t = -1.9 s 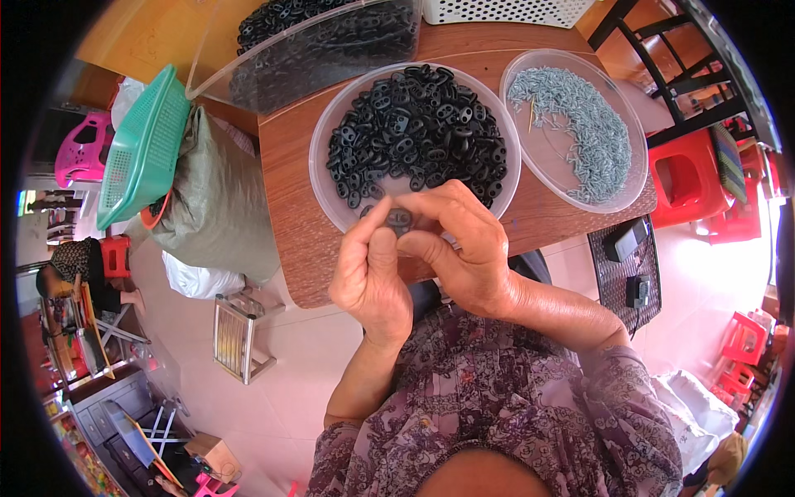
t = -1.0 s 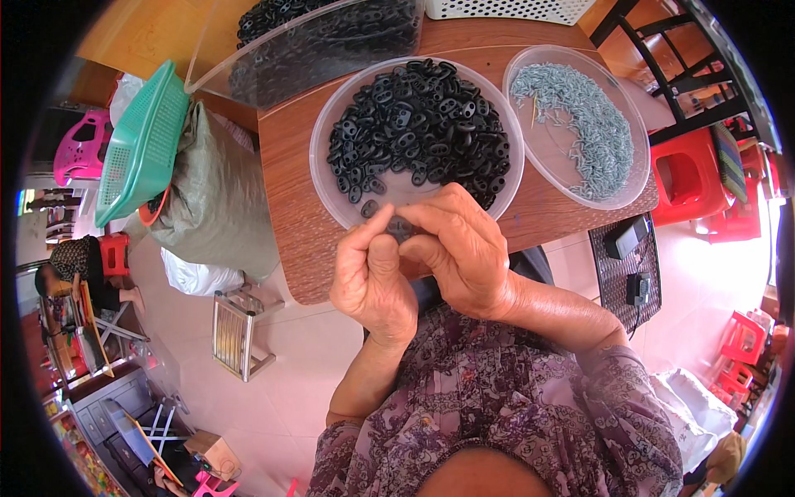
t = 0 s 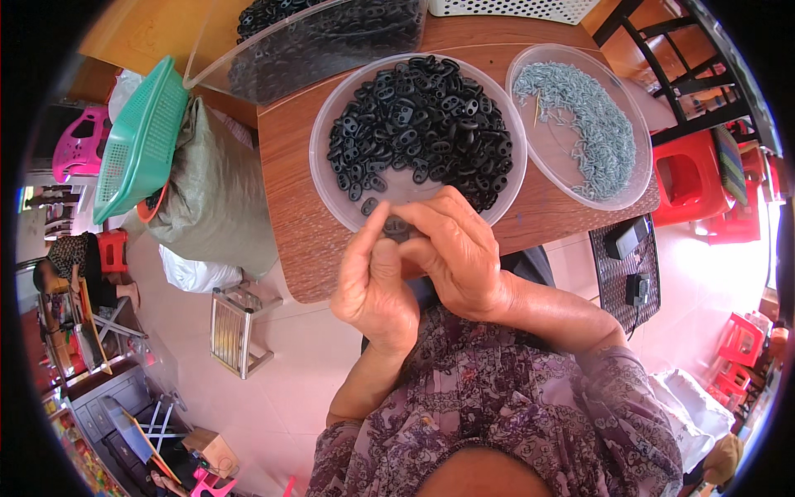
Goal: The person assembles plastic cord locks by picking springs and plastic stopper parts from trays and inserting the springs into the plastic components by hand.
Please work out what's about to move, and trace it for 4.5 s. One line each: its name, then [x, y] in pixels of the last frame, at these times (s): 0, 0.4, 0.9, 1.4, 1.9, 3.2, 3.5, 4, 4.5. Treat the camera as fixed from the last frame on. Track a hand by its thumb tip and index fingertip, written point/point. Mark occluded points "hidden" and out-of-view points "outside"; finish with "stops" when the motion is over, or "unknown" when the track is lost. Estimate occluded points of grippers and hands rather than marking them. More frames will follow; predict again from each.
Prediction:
black plastic cord lock: [396, 229] [406, 230] [411, 235] [518, 89] outside hidden hidden hidden hidden
black plastic cord lock plunger: hidden hidden hidden hidden hidden [436, 218] [431, 219] [425, 210] [416, 202]
left hand: [383, 239]/[366, 212] [391, 243]/[384, 215] [398, 249]/[390, 223] [422, 212]/[420, 196] [438, 227]/[437, 213] [437, 219]/[432, 215] [428, 217]/[422, 210] [420, 204]/[417, 198] [416, 203]/[409, 185]
right hand: [405, 241]/[408, 209] [410, 242]/[416, 219] [419, 246]/[422, 224] [533, 88]/[526, 90] outside [561, 136]/[561, 131] [537, 138]/[542, 131] [538, 132]/[543, 130] [453, 200]/[449, 189]

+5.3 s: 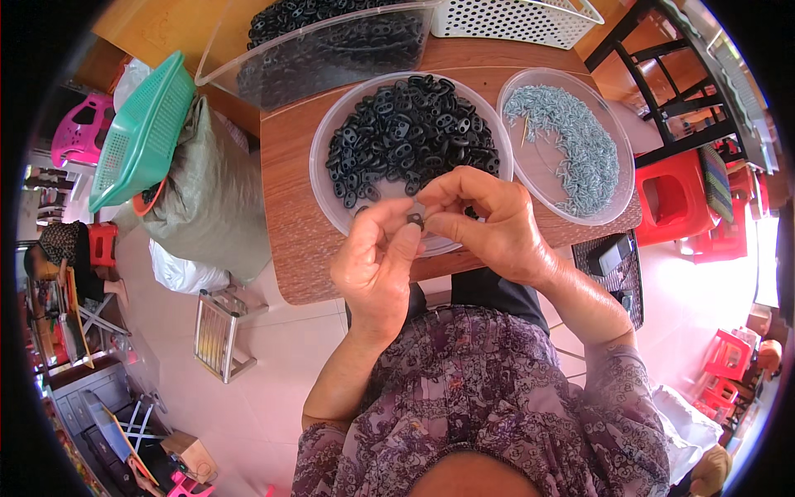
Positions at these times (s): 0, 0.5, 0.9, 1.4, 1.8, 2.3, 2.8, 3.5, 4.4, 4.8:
right hand: [434, 223]/[425, 199] [427, 220]/[422, 205] [428, 223]/[423, 207] [422, 224]/[424, 214] [431, 231]/[435, 229] [424, 221]/[421, 213] [426, 221]/[425, 217] [427, 221]/[427, 222] [426, 224]/[429, 220] [426, 222]/[421, 219]

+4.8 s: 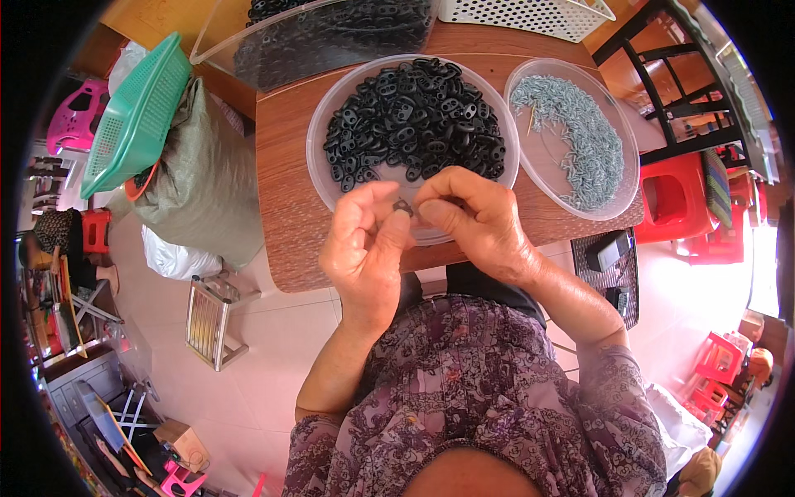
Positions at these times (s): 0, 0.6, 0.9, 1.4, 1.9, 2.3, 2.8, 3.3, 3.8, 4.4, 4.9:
black plastic cord lock plunger: [402, 209] [365, 201] [362, 202] [371, 205] [392, 211] [403, 210] [410, 215] [410, 215] [412, 219] [415, 221] [401, 212]
small metal spring: [414, 205] [411, 197] [409, 192] [407, 186] [419, 209] [422, 213] [422, 210] [422, 211] [422, 211] [416, 207] [410, 204]
left hand: [403, 214]/[389, 186] [366, 203]/[359, 184] [365, 205]/[359, 186] [372, 207]/[366, 189] [390, 211]/[386, 196] [403, 212]/[401, 201] [413, 217]/[410, 208] [417, 218]/[411, 209] [416, 220]/[413, 216] [418, 223]/[410, 214] [405, 214]/[398, 201]
right hand: [427, 209]/[422, 205] [419, 193]/[422, 186] [421, 197]/[419, 192] [424, 189]/[426, 185] [434, 205]/[430, 198] [436, 214]/[429, 188] [432, 219]/[428, 186] [434, 220]/[430, 189] [431, 220]/[427, 195] [430, 220]/[423, 202] [428, 214]/[420, 196]

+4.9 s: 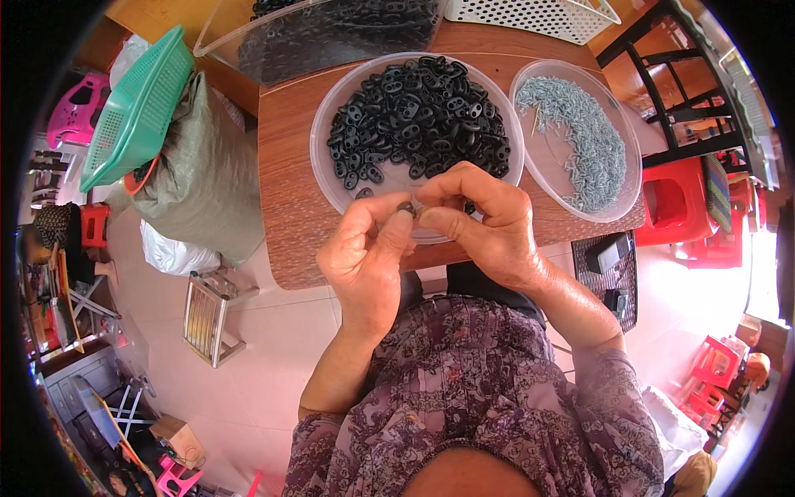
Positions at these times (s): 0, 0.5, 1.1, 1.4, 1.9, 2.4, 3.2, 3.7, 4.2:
black plastic cord lock plunger: [406, 210] [413, 219] [392, 213] [339, 205] [336, 206] [375, 199] [405, 211] stops
black oval cord lock housing: hidden hidden hidden [377, 173] [380, 177] [416, 189] [419, 186] [417, 193] [412, 200]
small metal spring: [415, 203] [407, 202] [398, 202] [347, 199] [343, 198] [382, 191] [411, 202] [414, 205] hidden
left hand: [410, 213]/[402, 199] [412, 223]/[412, 211] [393, 217]/[389, 203] [342, 209]/[331, 185] [338, 210]/[332, 189] [375, 200]/[371, 181] [406, 214]/[393, 187] stops
right hand: [433, 213]/[425, 195] [432, 220]/[432, 212] [414, 215]/[414, 210] [397, 176]/[395, 164] [392, 183]/[394, 174] [423, 188]/[412, 186] [430, 185]/[414, 175] [427, 193]/[411, 182] [425, 200]/[412, 191]

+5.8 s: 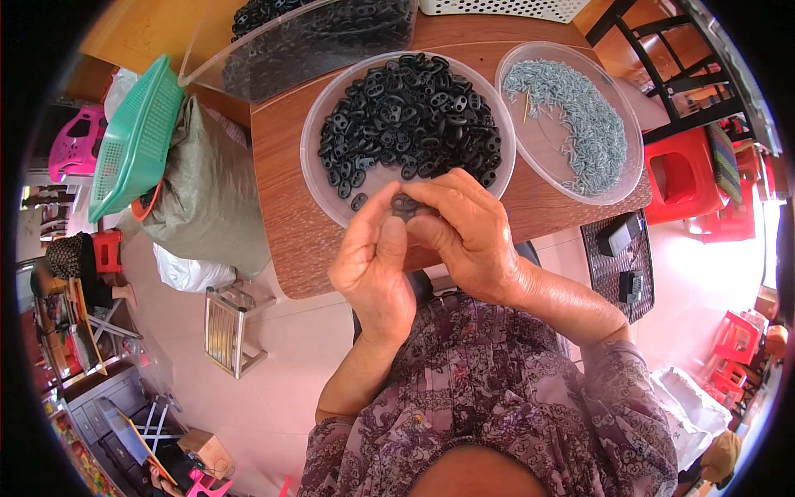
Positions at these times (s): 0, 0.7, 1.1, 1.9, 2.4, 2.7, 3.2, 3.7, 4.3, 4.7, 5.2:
black oval cord lock housing: [405, 204] [406, 216] [409, 219] [424, 212] hidden hidden hidden hidden hidden hidden hidden
left hand: [392, 218]/[385, 185] [391, 225]/[383, 193] [395, 236]/[391, 202] [404, 225]/[401, 197] [319, 181]/[311, 169] [341, 191]/[346, 176] [361, 170]/[367, 165] [387, 195]/[389, 182] [367, 196]/[364, 185] [368, 192]/[366, 184] [389, 184]/[389, 173]
right hand: [421, 223]/[415, 192] [419, 233]/[416, 200] [418, 234]/[417, 201] [431, 218]/[429, 194] outside [500, 7]/[500, 1] [540, 71]/[535, 60] [552, 113]/[547, 105] [546, 128]/[548, 120] [555, 132]/[551, 126] [548, 130]/[550, 123]

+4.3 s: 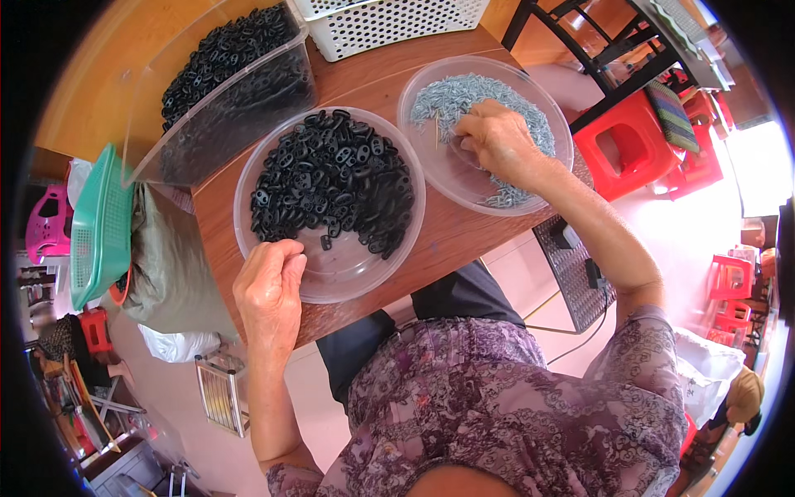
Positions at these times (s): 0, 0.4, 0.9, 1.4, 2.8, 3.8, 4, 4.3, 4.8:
black plastic cord lock plunger: hidden hidden hidden [337, 232] [325, 251] [322, 265] [325, 264] [330, 267] hidden
small metal spring: hidden hidden hidden hidden [326, 245] [329, 249] [334, 252] stops
left hand: [300, 260]/[294, 252] [301, 257]/[296, 250] [323, 241]/[320, 231] [326, 246]/[322, 231] [319, 254]/[314, 242] [325, 265]/[317, 251] [327, 266]/[314, 245] [333, 271]/[318, 254] unknown
right hand: [468, 144]/[467, 136] [477, 146]/[472, 141] [465, 149]/[464, 142] [428, 186]/[430, 171] [339, 253]/[334, 248] [348, 253]/[338, 240] [347, 258]/[340, 243] stops

